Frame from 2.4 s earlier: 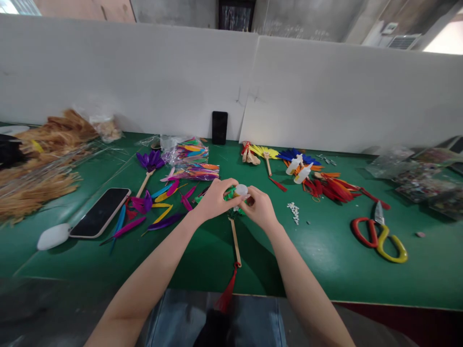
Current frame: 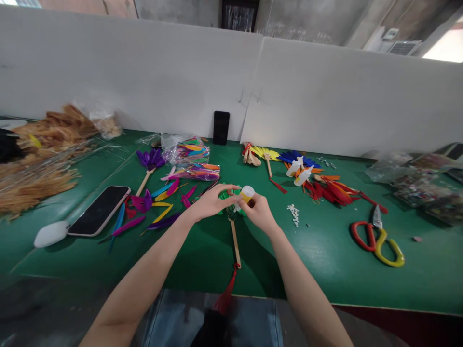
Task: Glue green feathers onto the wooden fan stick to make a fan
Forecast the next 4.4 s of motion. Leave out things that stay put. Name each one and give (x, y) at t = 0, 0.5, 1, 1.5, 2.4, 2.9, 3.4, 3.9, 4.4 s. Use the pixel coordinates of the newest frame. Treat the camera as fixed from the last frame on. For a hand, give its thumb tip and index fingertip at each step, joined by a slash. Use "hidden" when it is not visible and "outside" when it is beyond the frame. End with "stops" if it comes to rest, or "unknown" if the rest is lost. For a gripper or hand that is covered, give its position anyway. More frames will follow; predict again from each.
white glue bottle with yellow label: (245, 197) (240, 200) (240, 198) (242, 196) (236, 193) (238, 192) (241, 192) (242, 194) (238, 195)
left hand: (239, 196)/(240, 189) (247, 212)/(249, 195) (248, 205)/(248, 196) (249, 203)/(247, 197) (241, 197)/(241, 183) stops
right hand: (236, 199)/(241, 204) (234, 208)/(235, 209) (241, 206)/(233, 206) (241, 202)/(233, 201) (232, 206)/(235, 193) (236, 202)/(234, 194) (237, 200)/(234, 199) (237, 197)/(233, 193) (243, 193)/(239, 204)

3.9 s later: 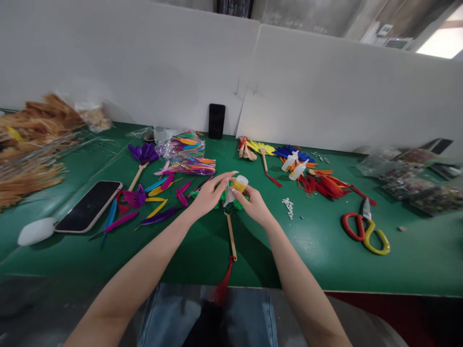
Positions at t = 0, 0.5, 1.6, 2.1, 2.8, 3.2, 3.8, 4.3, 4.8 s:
white glue bottle with yellow label: (237, 188) (234, 189) (198, 229) (217, 202) (235, 184) (233, 188) stops
right hand: (233, 191)/(229, 187) (239, 187)/(234, 199) (263, 178)/(257, 190) (221, 206)/(214, 189) (232, 192)/(230, 186) (231, 193)/(229, 189) (236, 196)/(232, 189) (240, 199)/(233, 192) (240, 199)/(236, 197)

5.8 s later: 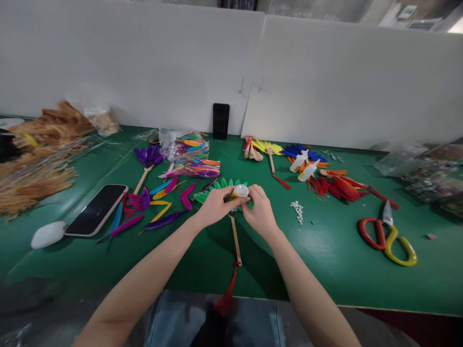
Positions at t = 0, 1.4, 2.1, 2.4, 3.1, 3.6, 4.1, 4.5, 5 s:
white glue bottle with yellow label: (240, 193) (251, 187) (244, 191) (247, 190) (238, 197) (241, 195) (239, 196) (238, 197) (237, 199)
left hand: (246, 200)/(244, 194) (223, 176)/(229, 171) (222, 177)/(228, 175) (224, 179)/(229, 177) stops
right hand: (244, 201)/(244, 202) (247, 188)/(251, 192) (239, 194)/(241, 191) (242, 193)/(246, 194) (234, 201)/(239, 202) (237, 198)/(243, 201) (235, 200)/(240, 201) (233, 201)/(239, 202) (233, 203)/(238, 203)

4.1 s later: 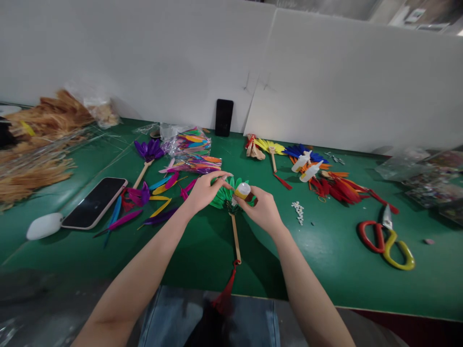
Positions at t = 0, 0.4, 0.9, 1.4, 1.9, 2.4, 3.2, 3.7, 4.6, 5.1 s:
white glue bottle with yellow label: (241, 194) (240, 195) (238, 197) (241, 196) (256, 186) (245, 193) stops
left hand: (226, 178)/(233, 175) (226, 178)/(233, 175) (226, 178)/(233, 176) (227, 178)/(233, 176) (227, 178)/(233, 176) (227, 178)/(233, 176) (235, 182)/(239, 181) (249, 203)/(249, 189) (251, 199)/(252, 192) (251, 199)/(252, 193)
right hand: (236, 198)/(242, 199) (235, 199)/(241, 200) (234, 201)/(239, 201) (236, 200)/(237, 198) (251, 187)/(251, 186) (240, 197)/(243, 196) (240, 198)/(247, 200) (244, 202)/(253, 203) (249, 201)/(252, 201) (249, 201)/(250, 200)

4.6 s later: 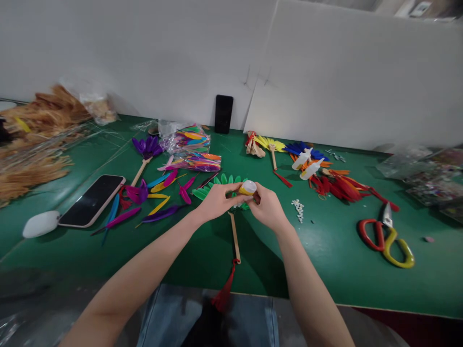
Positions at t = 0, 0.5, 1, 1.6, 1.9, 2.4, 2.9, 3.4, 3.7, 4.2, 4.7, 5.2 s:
left hand: (251, 197)/(252, 190) (250, 197)/(252, 190) (250, 197)/(253, 189) (236, 179)/(241, 172) (232, 177)/(238, 173) (233, 177)/(239, 177) (235, 178)/(240, 180) (234, 178)/(239, 180) (234, 177)/(240, 179) (234, 177)/(239, 180) (234, 177)/(239, 183) (234, 176)/(239, 179)
right hand: (249, 199)/(252, 199) (248, 199)/(250, 198) (248, 199)/(252, 201) (244, 194)/(256, 199) (244, 193)/(252, 197) (242, 195)/(252, 199) (240, 196)/(250, 201) (238, 199)/(250, 203) (240, 196)/(253, 201) (238, 198)/(253, 203) stops

